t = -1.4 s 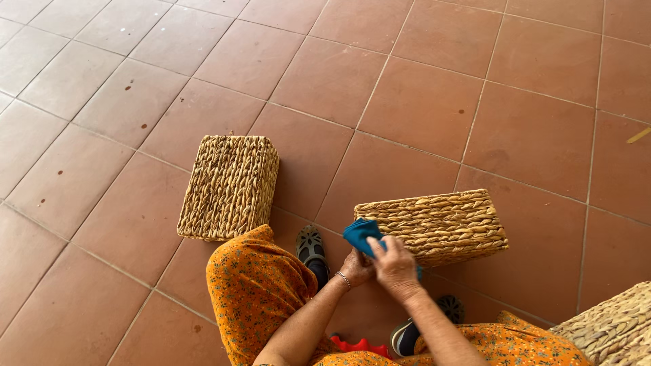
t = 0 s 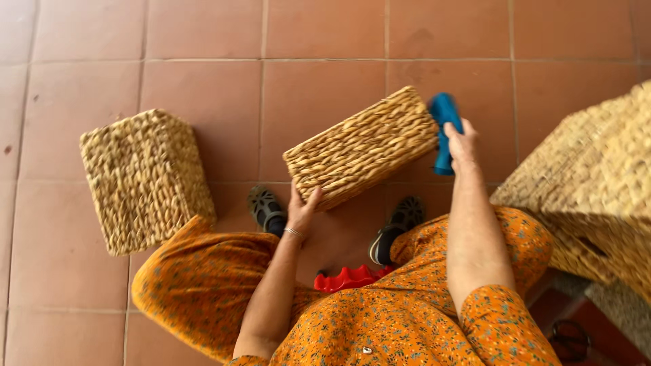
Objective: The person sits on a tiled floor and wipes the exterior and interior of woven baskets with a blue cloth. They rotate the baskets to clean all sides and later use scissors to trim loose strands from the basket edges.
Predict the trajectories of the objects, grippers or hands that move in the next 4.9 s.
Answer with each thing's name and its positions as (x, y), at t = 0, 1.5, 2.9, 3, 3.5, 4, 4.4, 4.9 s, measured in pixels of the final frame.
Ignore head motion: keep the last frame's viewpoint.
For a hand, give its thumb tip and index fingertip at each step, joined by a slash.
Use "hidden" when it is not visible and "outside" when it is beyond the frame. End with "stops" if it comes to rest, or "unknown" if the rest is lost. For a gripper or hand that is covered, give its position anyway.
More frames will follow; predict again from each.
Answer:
blue cloth: (446, 130) (317, 175) (293, 185) (293, 185) (314, 148) (362, 105) (288, 181) (386, 123)
rectangular woven basket with handle slots: (363, 147) (349, 158) (328, 162) (326, 162) (318, 165) (317, 166) (318, 158) (322, 165)
left hand: (317, 189)/(302, 173) (288, 149)/(290, 161) (273, 147)/(280, 162) (272, 149)/(281, 165) (269, 148)/(277, 160) (266, 149)/(276, 161) (262, 147)/(275, 156) (261, 150)/(263, 155)
right hand: (450, 120)/(454, 115) (332, 199)/(333, 184) (305, 214)/(303, 190) (306, 212)/(303, 188) (326, 178)/(328, 158) (372, 116)/(380, 97) (304, 205)/(300, 184) (380, 118)/(387, 104)

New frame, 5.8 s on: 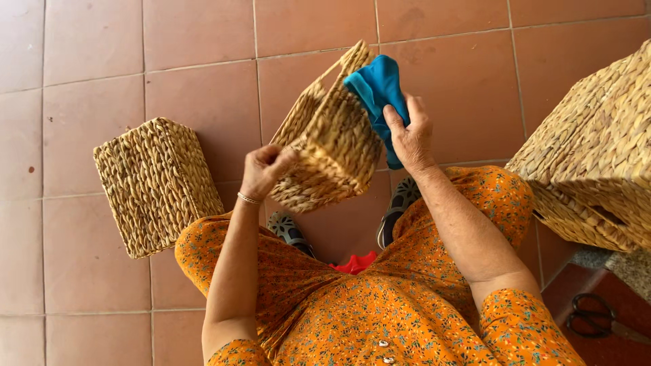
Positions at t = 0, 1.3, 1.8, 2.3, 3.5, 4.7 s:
blue cloth: (380, 97) (306, 105) (286, 175) (292, 139) (405, 98) (353, 158)
rectangular woven basket with handle slots: (325, 132) (309, 139) (311, 133) (313, 138) (320, 119) (327, 125)
left hand: (295, 152)/(292, 161) (275, 167)/(274, 180) (259, 161)/(273, 179) (258, 158)/(273, 177) (326, 172)/(318, 176) (297, 183)/(277, 173)
right hand: (386, 108)/(393, 95) (321, 100)/(316, 89) (303, 181)/(289, 173) (304, 154)/(304, 148) (405, 108)/(418, 92) (355, 171)/(353, 154)

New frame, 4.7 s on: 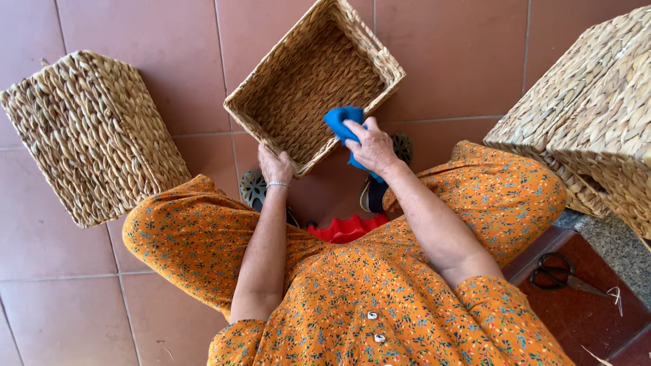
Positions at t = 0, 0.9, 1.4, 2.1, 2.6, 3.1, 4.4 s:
blue cloth: (347, 127) (379, 110) (335, 126) (309, 2) (232, 98) (244, 75) (325, 132)
rectangular woven basket with handle slots: (314, 83) (311, 92) (305, 86) (292, 118) (309, 101) (308, 99) (304, 82)
left hand: (282, 152)/(259, 141) (344, 142)/(346, 134) (324, 140)/(325, 134) (246, 149)/(231, 145) (252, 139)/(238, 131) (240, 124)/(241, 119) (327, 144)/(313, 129)
right hand: (348, 142)/(346, 122) (371, 119)/(395, 85) (338, 150)/(337, 117) (303, 21)/outside (236, 110)/(221, 83) (254, 100)/(237, 73) (328, 154)/(320, 129)

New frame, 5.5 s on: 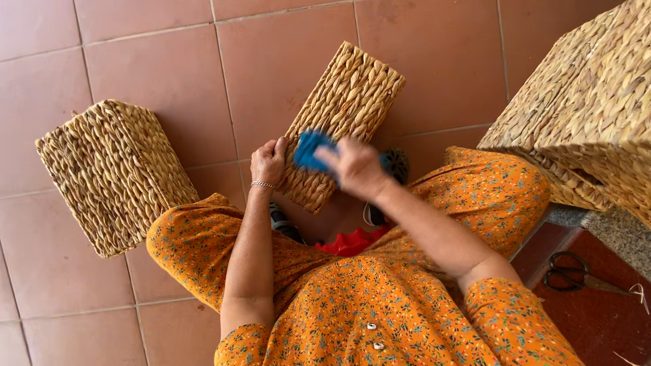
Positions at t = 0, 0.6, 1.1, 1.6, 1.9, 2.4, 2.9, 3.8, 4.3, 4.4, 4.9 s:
blue cloth: (315, 151) (306, 196) (322, 151) (375, 92) (302, 187) (374, 93) (340, 180) (340, 131) (373, 79) (357, 95) (362, 81)
rectangular woven basket with handle slots: (339, 124) (342, 119) (337, 126) (333, 128) (336, 121) (333, 131) (343, 129) (350, 123) (337, 141) (328, 142) (327, 136)
left hand: (283, 138)/(281, 149) (284, 136)/(282, 148) (282, 135)/(280, 147) (281, 137)/(281, 150) (280, 138)/(281, 146) (282, 138)/(281, 146) (311, 101)/(306, 101) (292, 129)/(291, 126) (292, 133)/(292, 133) (287, 129)/(290, 132) (280, 128)/(287, 133)
right hand: (327, 159)/(320, 152) (324, 200)/(306, 194) (335, 167)/(327, 150) (375, 107)/(382, 83) (327, 198)/(306, 187) (374, 111)/(380, 90) (346, 193)/(339, 167) (347, 162)/(341, 134) (373, 93)/(381, 66) (357, 119)/(364, 92) (363, 92)/(368, 75)

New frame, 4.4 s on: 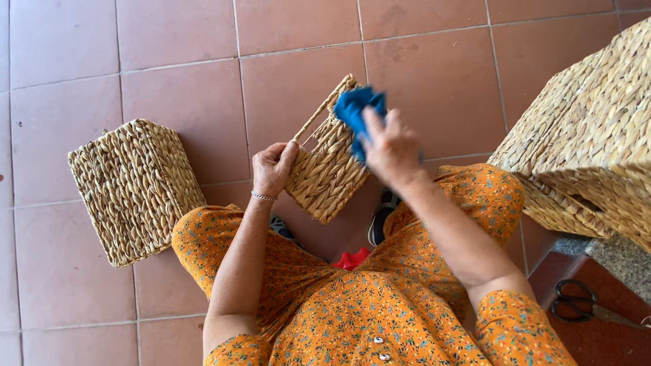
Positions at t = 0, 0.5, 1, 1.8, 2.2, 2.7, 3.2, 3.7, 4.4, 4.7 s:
blue cloth: (359, 113) (364, 101) (307, 173) (352, 136) (379, 100) (370, 109) (354, 107) (349, 107) (322, 107) (409, 67)
rectangular woven basket with handle slots: (331, 153) (330, 147) (328, 138) (254, 117) (92, 131) (64, 210) (93, 202) (105, 197) (66, 216) hidden
left hand: (294, 142)/(296, 145) (287, 141)/(293, 147) (278, 138)/(286, 144) (231, 119)/(251, 129) (36, 194)/(48, 164) (115, 261)/(112, 246) (160, 246)/(165, 228) (162, 241)/(168, 226) (147, 172)/(156, 165) (170, 103)/(169, 98)
right hand: (359, 134)/(366, 110) (365, 111)/(370, 96) (324, 197)/(315, 169) (352, 135)/(357, 116) (384, 101)/(387, 90) (370, 111)/(374, 95) (354, 108)/(360, 90) (346, 107)/(353, 87) (322, 107)/(332, 84) (425, 64)/(415, 49)

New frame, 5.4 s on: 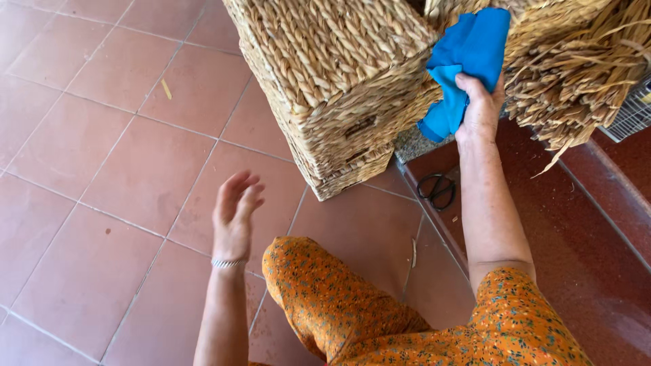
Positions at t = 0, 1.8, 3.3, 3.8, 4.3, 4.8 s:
blue cloth: (466, 67) hidden (250, 203) (196, 271) (268, 233) (224, 265)
rectangular woven basket with handle slots: hidden hidden (203, 252) (232, 268) (228, 289) (207, 304)
left hand: (251, 191)/(247, 174) (172, 212)/(132, 207) (195, 302)/(187, 275) (200, 334)/(204, 329) (200, 359)/(204, 353) (201, 287)/(203, 284)

